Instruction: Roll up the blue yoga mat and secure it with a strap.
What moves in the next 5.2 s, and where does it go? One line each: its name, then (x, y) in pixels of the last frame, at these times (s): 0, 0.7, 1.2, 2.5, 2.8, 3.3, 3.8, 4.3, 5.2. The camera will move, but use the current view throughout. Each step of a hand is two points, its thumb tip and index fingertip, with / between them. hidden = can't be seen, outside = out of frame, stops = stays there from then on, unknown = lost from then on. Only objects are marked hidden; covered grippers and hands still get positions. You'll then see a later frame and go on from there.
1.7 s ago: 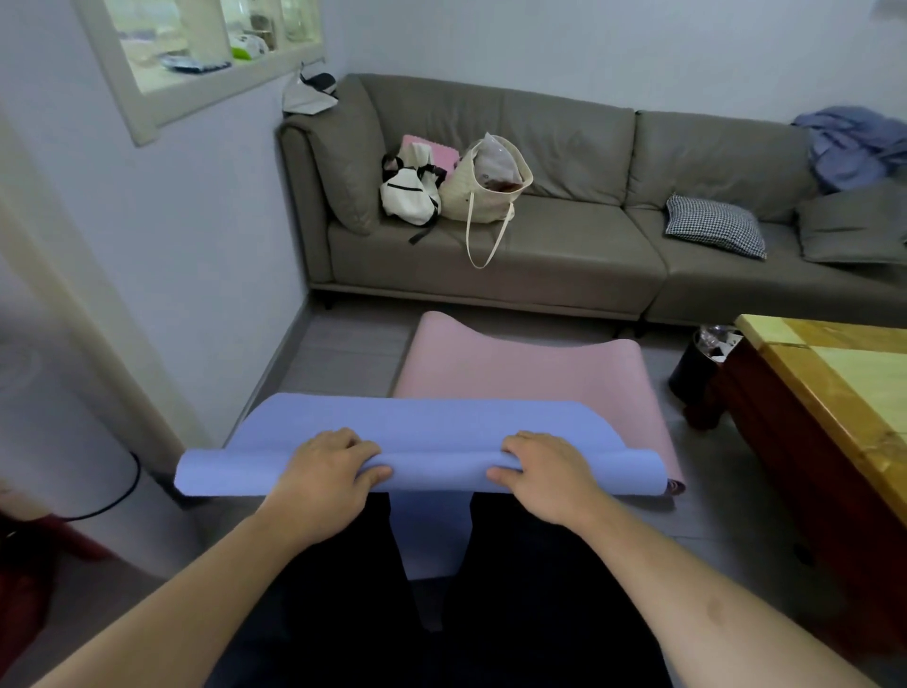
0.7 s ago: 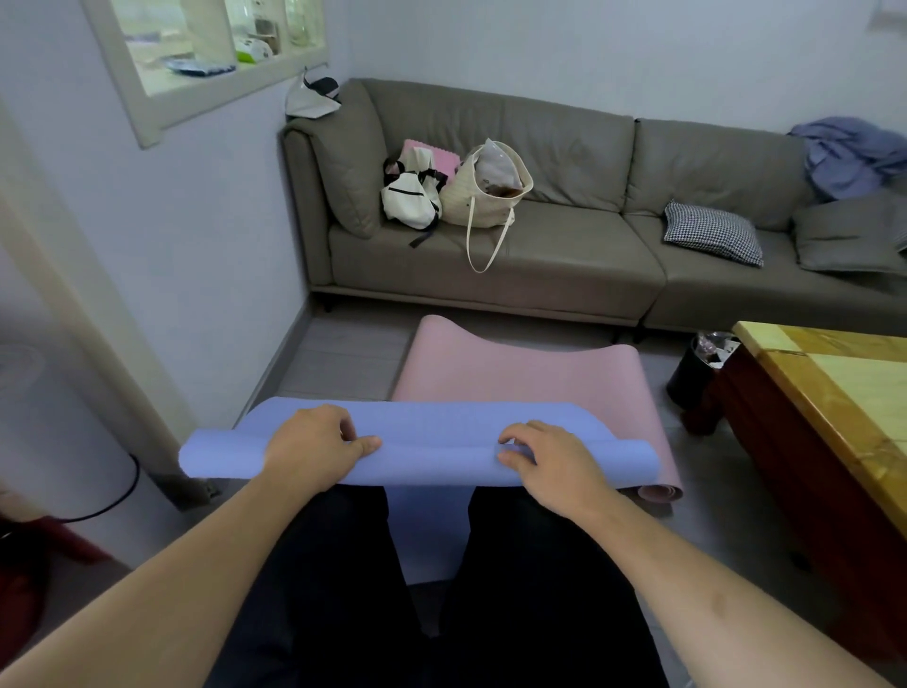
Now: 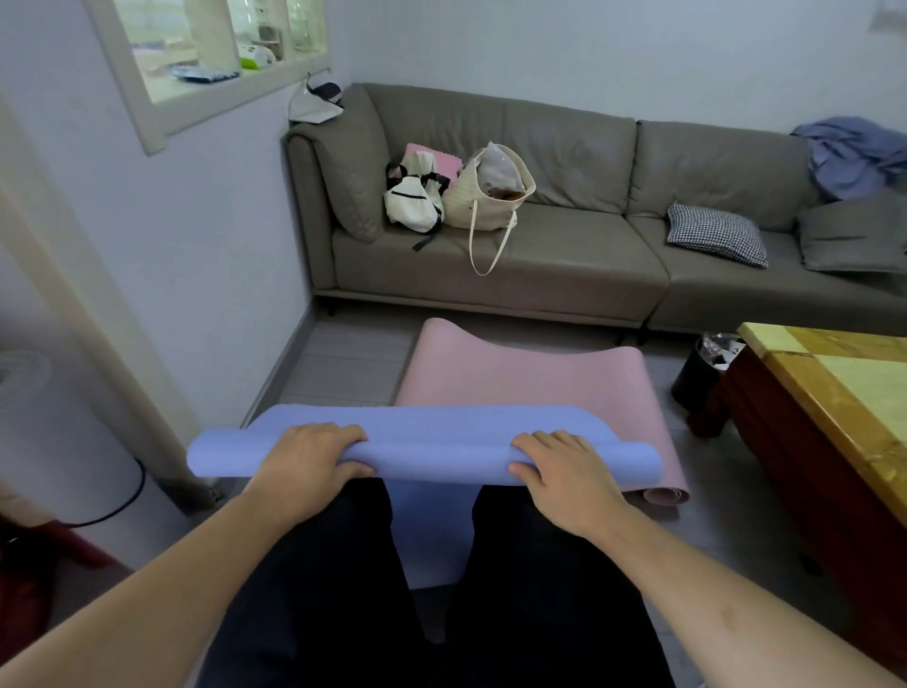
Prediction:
blue yoga mat: (428, 455) (431, 469) (433, 468) (430, 454) (428, 471) (429, 475) (430, 474) (428, 471) (427, 465)
left hand: (370, 463)/(359, 450) (366, 457)/(345, 465) (374, 451)/(356, 448) (375, 484)/(357, 453) (381, 514)/(362, 477) (382, 498)/(372, 455) (380, 508)/(369, 472) (373, 528)/(368, 470) (373, 481)/(371, 449)
right hand: (517, 462)/(517, 453) (517, 455)/(525, 465) (510, 488)/(512, 467) (510, 453)/(508, 435) (505, 475)/(506, 456) (504, 506)/(515, 468) (515, 500)/(518, 478) (516, 494)/(512, 467) (513, 483)/(507, 457)

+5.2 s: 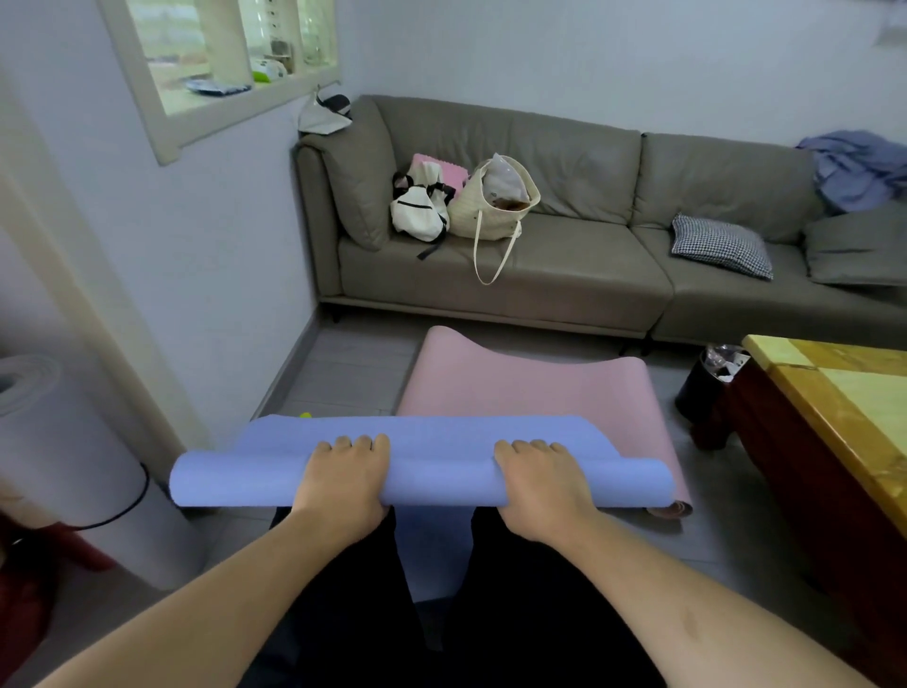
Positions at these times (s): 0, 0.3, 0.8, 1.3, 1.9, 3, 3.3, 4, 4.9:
left hand: (373, 489)/(372, 457) (375, 520)/(374, 481) (382, 515)/(387, 472) (379, 528)/(385, 476) (366, 528)/(382, 477) (384, 514)/(393, 472) (394, 501)/(401, 468) (392, 494)/(404, 462) (403, 511)/(408, 467)
right hand: (513, 494)/(507, 468) (510, 514)/(507, 480) (508, 518)/(498, 490) (505, 509)/(496, 478) (507, 501)/(501, 475) (494, 518)/(485, 479) (490, 513)/(484, 478) (482, 509)/(473, 469) (476, 508)/(470, 470)

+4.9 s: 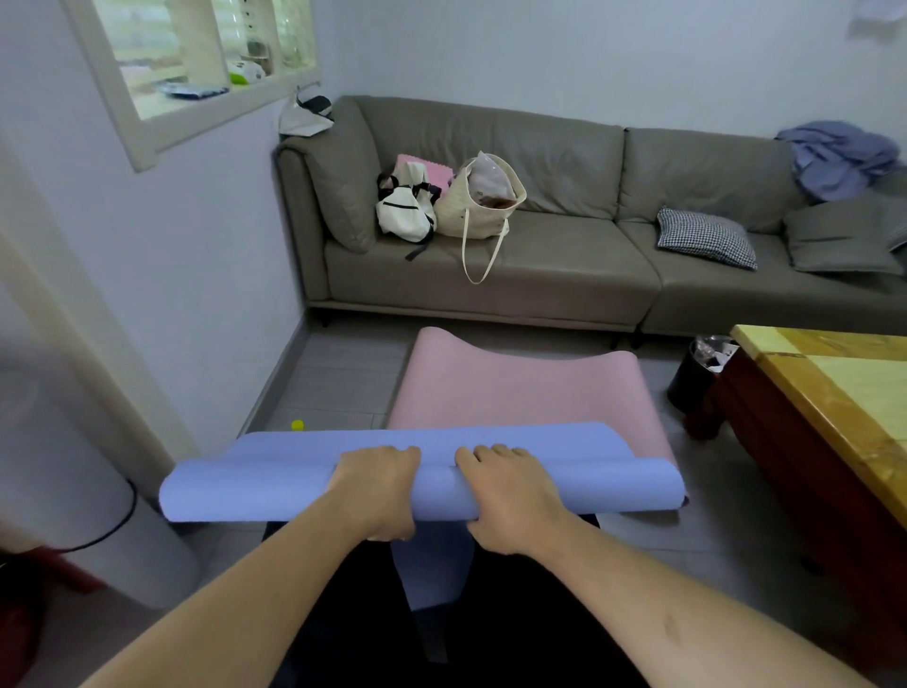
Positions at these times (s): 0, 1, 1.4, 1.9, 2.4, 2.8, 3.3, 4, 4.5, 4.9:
left hand: (402, 518)/(405, 472) (400, 506)/(406, 473) (390, 502)/(408, 458) (402, 510)/(407, 463) (408, 504)/(409, 460) (402, 500)/(413, 458) (418, 526)/(407, 482) (417, 520)/(411, 477) (415, 511)/(413, 464) (410, 487)/(417, 453)
right hand: (476, 511)/(468, 473) (468, 512)/(464, 473) (474, 507)/(469, 471) (484, 514)/(473, 473) (477, 510)/(473, 463) (471, 505)/(471, 469) (458, 525)/(466, 467) (470, 515)/(463, 456) (471, 515)/(468, 463) (474, 500)/(470, 456)

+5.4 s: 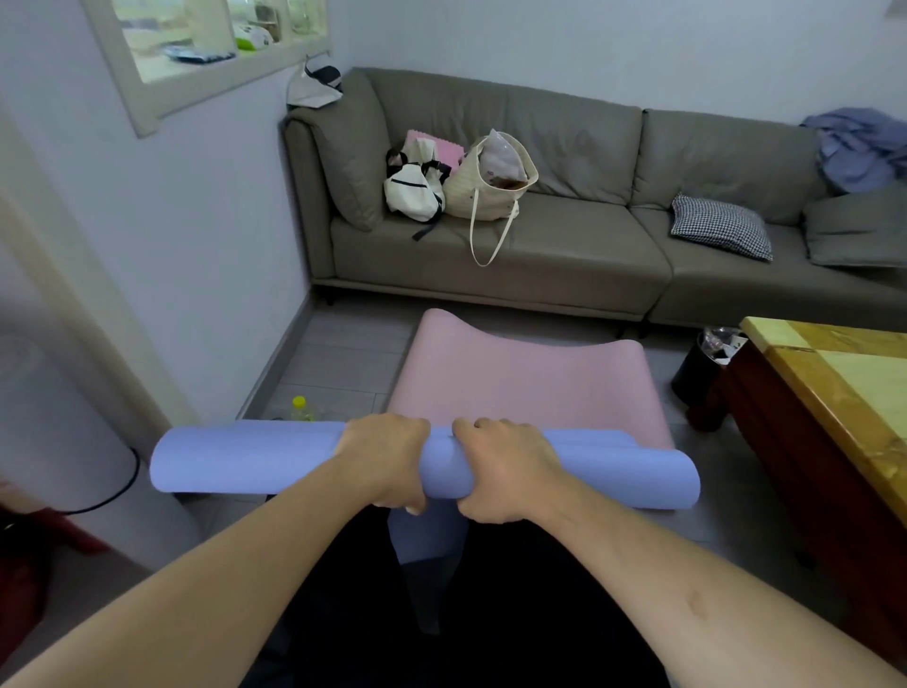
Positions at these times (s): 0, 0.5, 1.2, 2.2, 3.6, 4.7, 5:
left hand: (413, 500)/(414, 453) (414, 502)/(416, 448) (389, 463)/(406, 425) (416, 503)/(412, 450) (407, 484)/(414, 433) (398, 497)/(413, 433) (405, 475)/(417, 426)

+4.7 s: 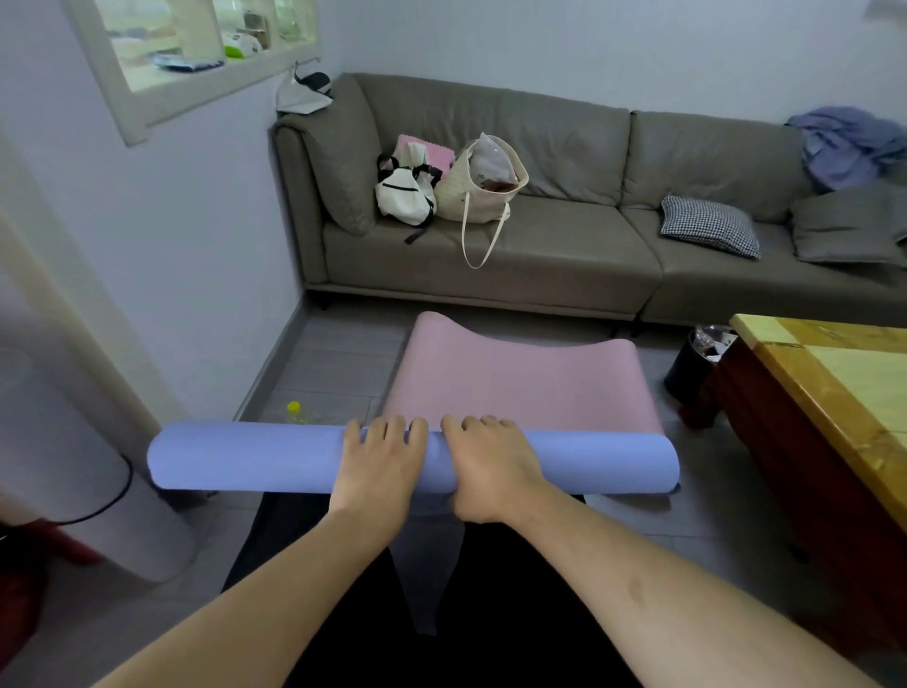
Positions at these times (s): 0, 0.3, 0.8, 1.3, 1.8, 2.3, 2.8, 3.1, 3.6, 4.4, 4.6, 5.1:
left hand: (393, 500)/(406, 436) (399, 478)/(410, 429) (404, 487)/(409, 429) (404, 510)/(405, 452) (403, 484)/(410, 437) (399, 482)/(407, 435) (401, 505)/(406, 451) (410, 491)/(416, 436) (397, 487)/(409, 434) (400, 466)/(405, 423) (399, 501)/(400, 445) (407, 488)/(408, 427)
right hand: (459, 493)/(454, 443) (475, 501)/(460, 448) (469, 487)/(459, 445) (453, 505)/(444, 440) (455, 503)/(447, 443) (457, 491)/(452, 439) (463, 494)/(454, 445) (455, 492)/(450, 447) (458, 488)/(450, 437) (468, 479)/(461, 434) (457, 494)/(453, 445) (439, 496)/(444, 437)

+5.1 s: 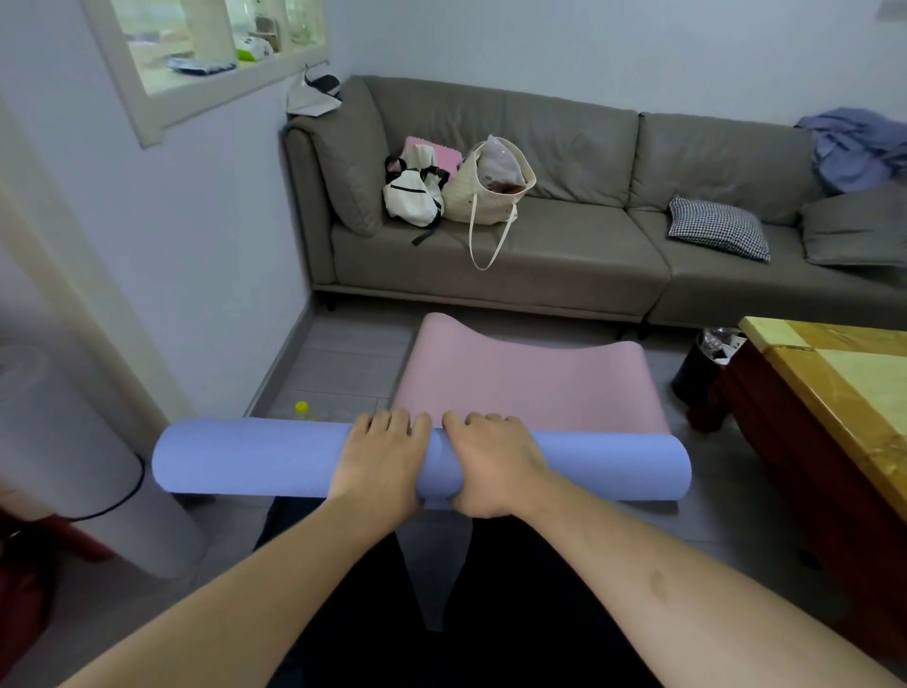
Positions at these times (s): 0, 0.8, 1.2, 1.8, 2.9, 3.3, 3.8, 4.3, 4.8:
left hand: (416, 487)/(417, 426) (405, 479)/(412, 424) (403, 485)/(406, 425) (403, 480)/(410, 430) (413, 487)/(420, 424) (403, 471)/(419, 416) (404, 499)/(414, 439) (388, 511)/(409, 434) (397, 505)/(409, 439)
right hand: (448, 496)/(453, 436) (462, 493)/(456, 432) (460, 478)/(458, 433) (463, 493)/(458, 438) (455, 495)/(453, 426) (461, 482)/(454, 430) (456, 491)/(459, 440) (456, 495)/(453, 438) (473, 505)/(461, 438)

